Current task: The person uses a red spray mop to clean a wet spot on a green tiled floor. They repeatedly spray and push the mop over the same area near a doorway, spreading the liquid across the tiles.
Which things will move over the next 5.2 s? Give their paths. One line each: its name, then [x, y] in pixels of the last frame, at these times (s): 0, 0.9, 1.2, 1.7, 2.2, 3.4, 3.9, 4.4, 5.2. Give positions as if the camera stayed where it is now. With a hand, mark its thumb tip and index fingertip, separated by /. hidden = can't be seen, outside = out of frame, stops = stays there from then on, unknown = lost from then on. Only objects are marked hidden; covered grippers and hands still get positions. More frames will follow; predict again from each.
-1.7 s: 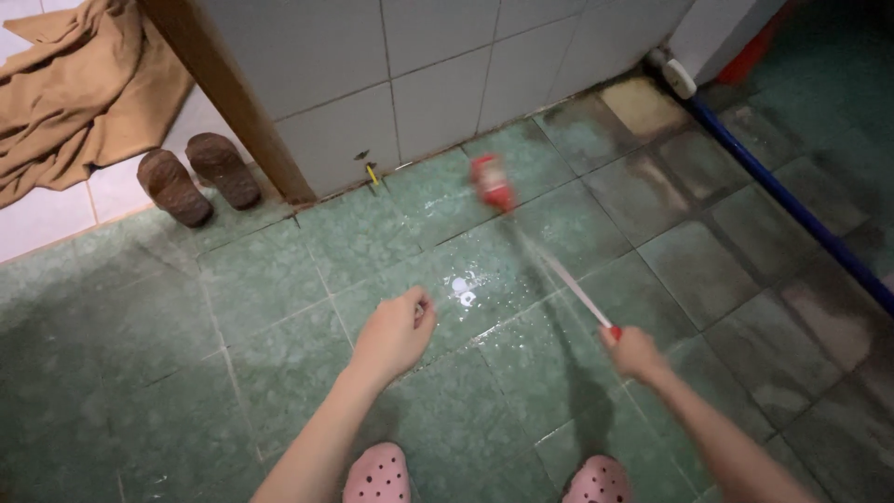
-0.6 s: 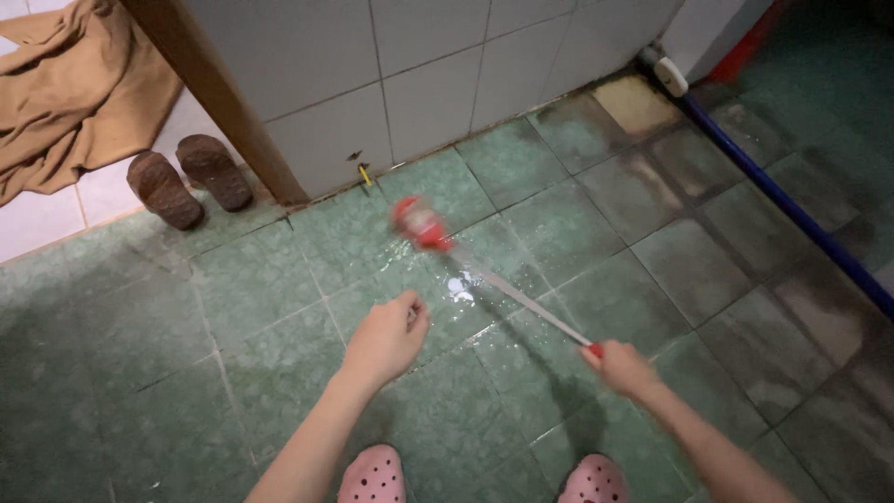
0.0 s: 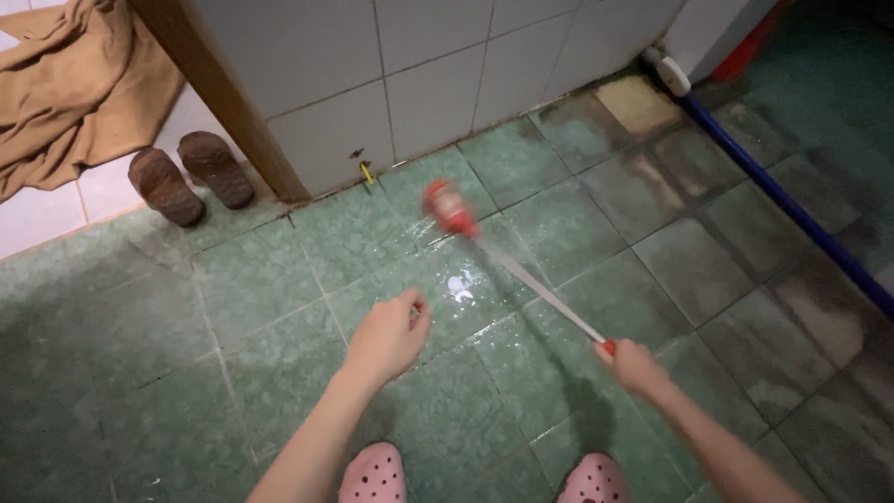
red long-handled scrub mop: [520, 272] [551, 288] [586, 283] [505, 303] [500, 274] [518, 239] [504, 247] [490, 247] [550, 236]
left hand: [423, 315]/[423, 322] [427, 313]/[429, 324] [428, 309]/[423, 322] [444, 292]/[443, 293] [460, 294]/[460, 299] [401, 228]/[405, 236] [407, 230]/[411, 237] stops
right hand: [596, 356]/[606, 372] [620, 377]/[626, 398] [641, 365]/[638, 385] [597, 368]/[612, 383] [580, 336]/[596, 346] [584, 321]/[598, 337] [584, 311]/[592, 323] [566, 312]/[575, 325] [587, 313]/[593, 331]

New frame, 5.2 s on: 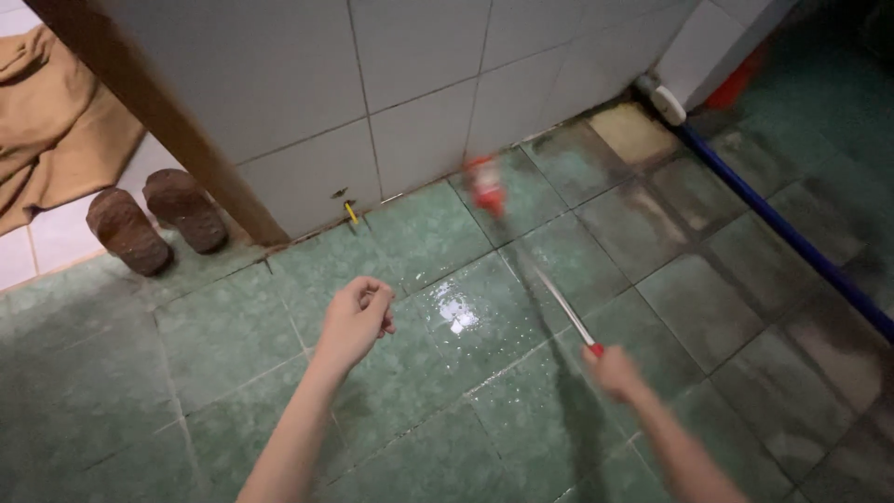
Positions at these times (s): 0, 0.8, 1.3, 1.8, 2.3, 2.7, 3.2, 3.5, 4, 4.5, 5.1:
red long-handled scrub mop: [539, 272] [492, 292] [517, 280] [546, 275] [523, 279] [516, 281] [521, 311] [573, 267] [584, 263] [574, 264] [594, 265]
left hand: [387, 291]/[392, 297] [401, 300]/[410, 313] [405, 303]/[414, 320] [397, 306]/[405, 320] [387, 295]/[393, 313] [400, 291]/[403, 314] [422, 283]/[419, 318] [419, 280]/[421, 306] [413, 265]/[419, 296] [392, 274]/[390, 247] [397, 285]/[400, 258]
right hand: [583, 354]/[591, 373] [558, 381]/[570, 394] [560, 367]/[569, 381] [553, 360]/[556, 379] [544, 370]/[552, 388] [597, 361]/[605, 374] [630, 370]/[641, 376] [597, 358]/[606, 373] [593, 350]/[595, 371] [601, 350]/[606, 366] [589, 340]/[593, 365]

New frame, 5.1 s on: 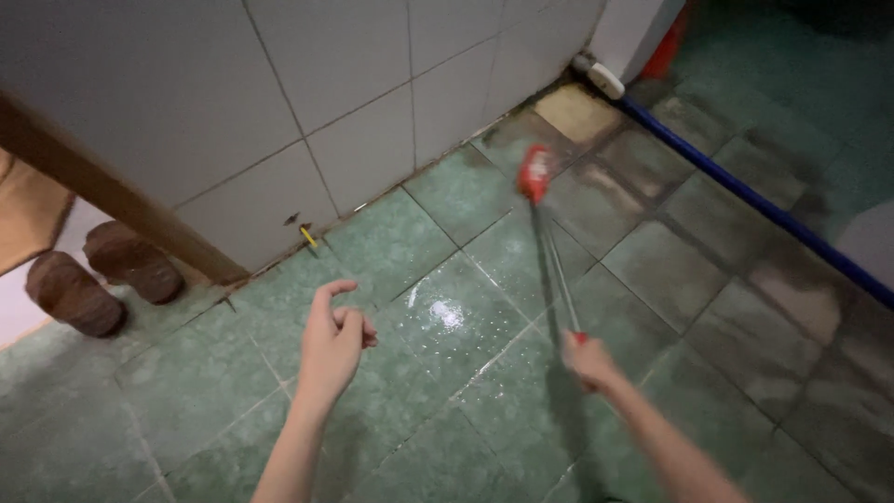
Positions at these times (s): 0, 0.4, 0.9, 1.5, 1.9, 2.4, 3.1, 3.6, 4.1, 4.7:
red long-handled scrub mop: [557, 263] [463, 305] [470, 299] [473, 300] [455, 292] [496, 270] [460, 294] [470, 285] [506, 277] [495, 279]
left hand: [353, 319]/[354, 289] [358, 316]/[367, 291] [370, 326]/[375, 308] [364, 322]/[370, 306] [365, 320]/[376, 311] [357, 320]/[364, 307] [357, 319]/[362, 307] [358, 318]/[366, 308] [360, 313]/[369, 303] [351, 315]/[357, 298]
right hand: [562, 338]/[569, 362] [556, 370]/[571, 377] [564, 365]/[577, 378] [554, 367]/[570, 382] [533, 377]/[546, 390] [523, 348]/[528, 369] [544, 362]/[552, 376] [549, 359]/[557, 369] [525, 360]/[532, 378] [538, 365]/[546, 381]

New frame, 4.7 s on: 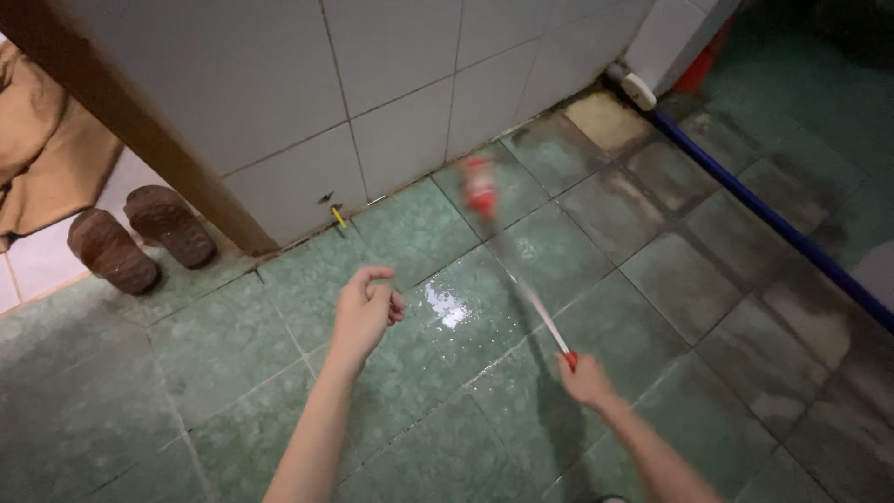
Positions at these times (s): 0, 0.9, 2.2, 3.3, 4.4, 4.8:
red long-handled scrub mop: [520, 277] [567, 273] [500, 286] [525, 279] [550, 267] [537, 283]
left hand: [386, 292]/[392, 277] [385, 293]/[394, 285] [387, 299]/[396, 288] [357, 291]/[364, 281] stops
right hand: [555, 363]/[562, 379] [558, 342]/[555, 367] [555, 376]/[565, 389] [545, 361]/[551, 380] [578, 351]/[585, 368] [637, 369]/[640, 375]

